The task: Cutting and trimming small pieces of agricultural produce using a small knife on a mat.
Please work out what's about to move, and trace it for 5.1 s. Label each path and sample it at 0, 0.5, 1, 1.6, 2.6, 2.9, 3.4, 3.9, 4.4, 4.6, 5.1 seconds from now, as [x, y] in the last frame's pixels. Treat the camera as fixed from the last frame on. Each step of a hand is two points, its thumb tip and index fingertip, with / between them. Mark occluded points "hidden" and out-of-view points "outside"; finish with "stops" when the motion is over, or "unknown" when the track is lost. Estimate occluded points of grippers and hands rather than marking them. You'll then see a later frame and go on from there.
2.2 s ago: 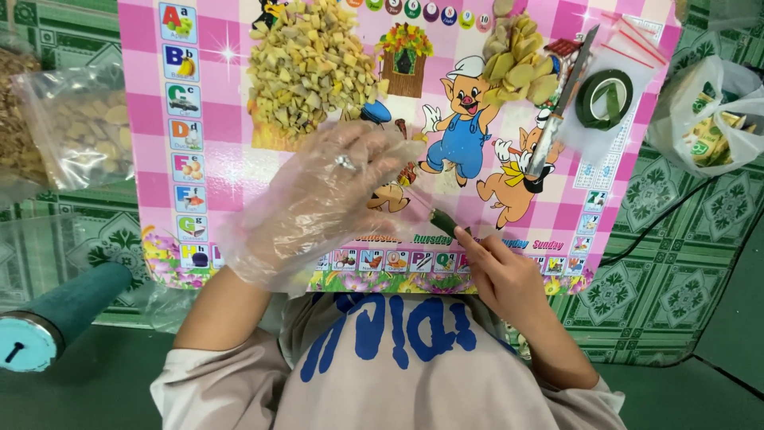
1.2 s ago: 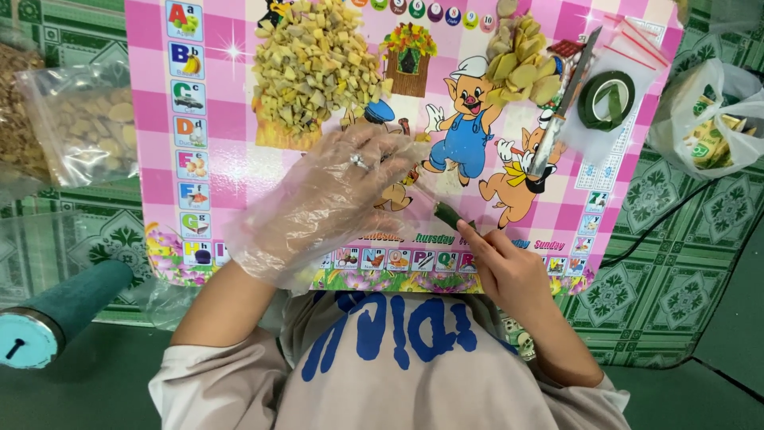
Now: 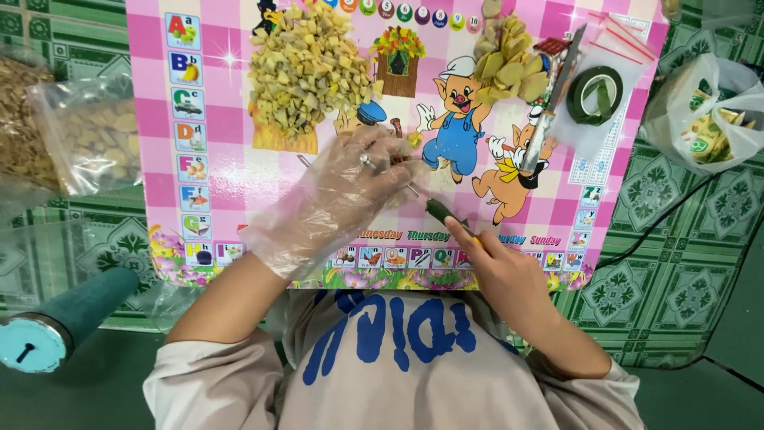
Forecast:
small knife with yellow handle and green tape: [439, 211] [524, 217] [571, 96] [574, 87] [581, 84] [573, 83] [575, 83] [575, 83] [573, 79] [569, 83] [560, 90]
pile of diced ginger pieces: [308, 69] [308, 69] [308, 69] [308, 69] [325, 55] [326, 52] [325, 50] [324, 48] hidden hidden hidden
left hand: [407, 192]/[422, 164] [414, 204]/[428, 155] [415, 180]/[408, 162] [323, 56]/[303, 100] [404, 127]/[415, 54] [395, 99]/[401, 47] [394, 61]/[371, 51] [405, 91]/[413, 23] [393, 102]/[389, 44] [400, 86]/[408, 18] [402, 55]/[398, 26]
right hand: [482, 253]/[452, 216] [564, 260]/[544, 218] [579, 132]/[597, 79] [575, 129]/[596, 76] [577, 128]/[602, 75] [573, 126]/[594, 75] [573, 127]/[595, 73] [574, 124]/[597, 73] [570, 124]/[593, 72] [569, 127]/[591, 73] [562, 129]/[580, 76]

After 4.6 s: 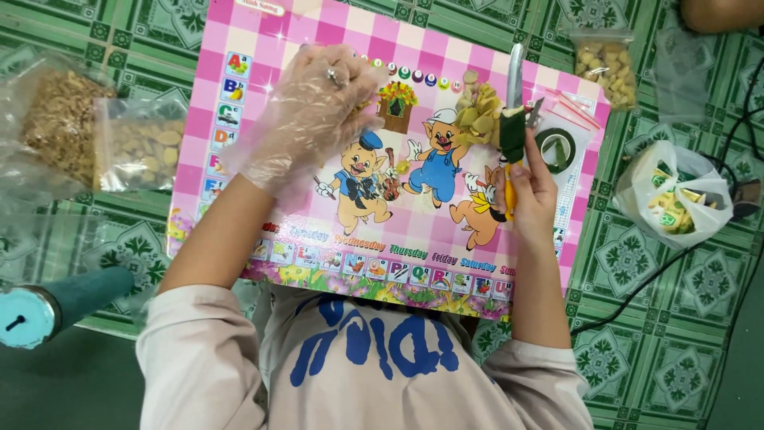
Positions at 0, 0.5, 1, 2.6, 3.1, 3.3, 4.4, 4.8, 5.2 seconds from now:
small knife with yellow handle and green tape: [512, 135] [505, 139] [503, 139] [510, 138] [511, 136] [517, 133] [444, 216] [455, 224] [452, 224]
left hand: [382, 118]/[388, 73] [385, 101]/[383, 83] [387, 97]/[395, 57] [337, 44]/[318, 63] [354, 158]/[336, 56] [377, 116]/[357, 39] [409, 209]/[420, 144] [365, 146]/[340, 49] [351, 112]/[332, 54]
right hand: [515, 167]/[527, 129] [510, 167]/[519, 130] [508, 170]/[516, 132] [514, 166]/[525, 131] [515, 167]/[526, 132] [518, 164]/[530, 128] [467, 248]/[453, 218] [475, 256]/[464, 219] [472, 256]/[464, 222]

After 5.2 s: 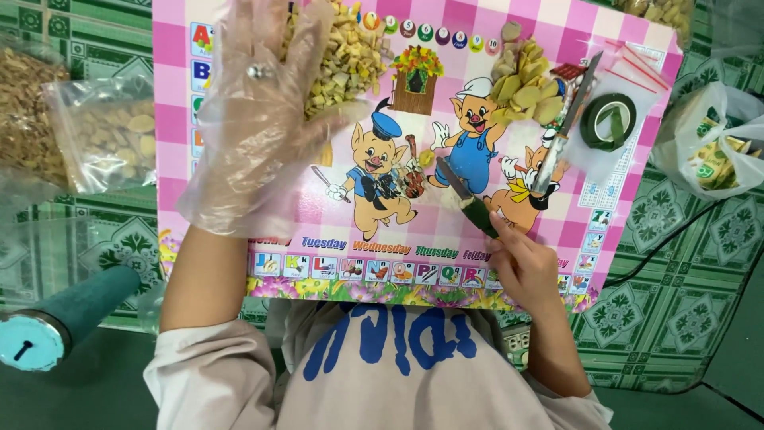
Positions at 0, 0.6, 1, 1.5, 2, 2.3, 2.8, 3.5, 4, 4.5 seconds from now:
small knife with yellow handle and green tape: [477, 214] [474, 206] [472, 211] [482, 208] [468, 211] [462, 208] [459, 204] [453, 205] [459, 210] [466, 211]
small yellow ginger slice: [426, 158] [426, 158] [426, 158] [426, 158] [421, 175] [420, 176] hidden hidden [420, 173] hidden
left hand: [358, 98]/[329, 28] [426, 205]/[447, 136] [408, 191]/[435, 128] [408, 198]/[456, 128] [416, 196]/[452, 134] [403, 173]/[450, 128] [418, 196]/[441, 145] [433, 185]/[446, 158] [429, 185]/[430, 148] [420, 177]/[437, 150]
right hand: [499, 248]/[492, 214] [497, 239]/[489, 206] [498, 246]/[485, 210] [505, 235]/[488, 207] [499, 239]/[481, 216] [494, 236]/[472, 212] [496, 238]/[475, 208] [489, 243]/[470, 209] [496, 247]/[475, 213] [511, 259]/[484, 213]

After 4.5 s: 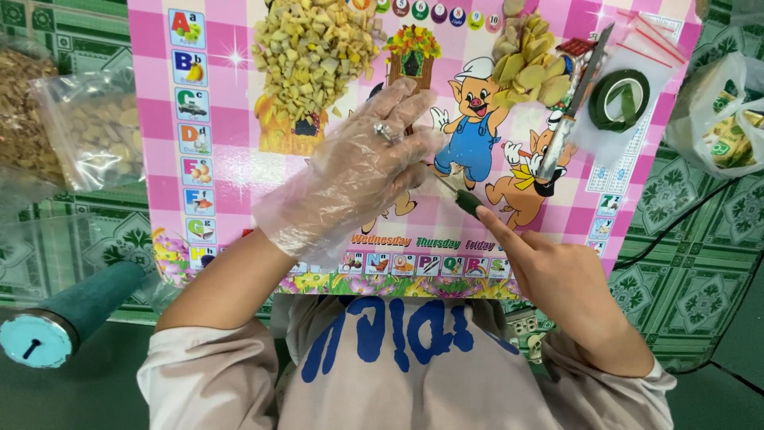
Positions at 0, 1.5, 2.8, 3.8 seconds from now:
left hand: [418, 168]/[435, 139] [404, 207]/[425, 131] [414, 196]/[426, 138] [419, 183]/[429, 151]
right hand: [515, 252]/[487, 204] [498, 242]/[490, 209] [491, 227]/[476, 209] [498, 228]/[466, 198]

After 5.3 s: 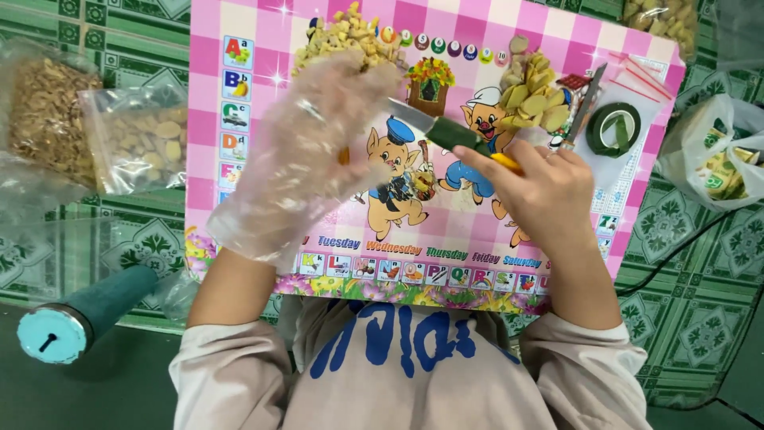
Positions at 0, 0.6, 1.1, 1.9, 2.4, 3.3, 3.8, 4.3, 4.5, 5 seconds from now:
small knife with yellow handle and green tape: [454, 135] [512, 185] [493, 212] [464, 207] [469, 181] [495, 165] [480, 190] [462, 207] [473, 203] [478, 222]
left hand: [390, 171]/[371, 60] [440, 198]/[432, 158] [438, 201]/[415, 164] [420, 150]/[415, 117] [405, 149]/[417, 102] [429, 153]/[426, 93] [447, 191]/[446, 113] [428, 224]/[444, 134] [428, 219]/[438, 133] [423, 232]/[438, 147]
right hand: [491, 158]/[464, 139] [534, 224]/[526, 183] [514, 249]/[505, 211] [493, 247]/[481, 208] [491, 220]/[484, 177] [510, 200]/[504, 159] [503, 235]/[493, 193] [492, 245]/[478, 209] [501, 242]/[490, 206] [507, 262]/[497, 224]

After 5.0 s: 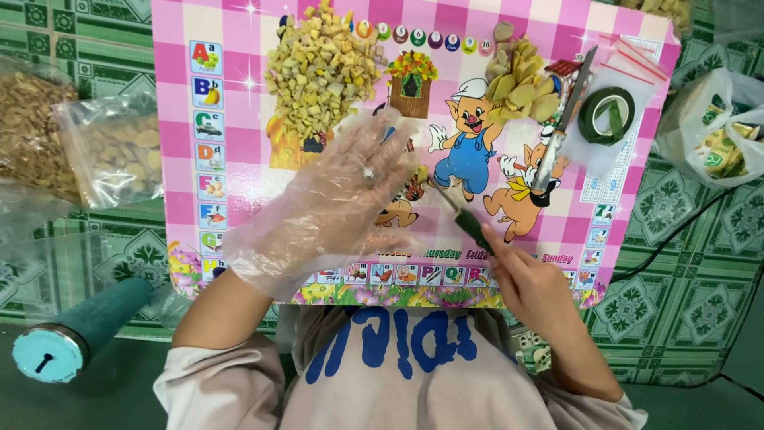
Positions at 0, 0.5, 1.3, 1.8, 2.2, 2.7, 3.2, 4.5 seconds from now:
small knife with yellow handle and green tape: [469, 223] [464, 213] [456, 200] [453, 196] [446, 196] [447, 195] [445, 194] [459, 203]
left hand: [410, 240]/[420, 152] [412, 229]/[420, 141] [418, 236]/[426, 147] [420, 229]/[426, 145] [418, 224]/[424, 143] [436, 199]/[425, 150] [413, 186]/[427, 168] [420, 203]/[435, 152]
right hand: [500, 263]/[489, 225] [497, 252]/[482, 216] [490, 233]/[474, 201] [490, 231]/[471, 195] [481, 232]/[463, 197] [480, 230]/[466, 193] [484, 232]/[462, 193] [502, 237]/[473, 211]

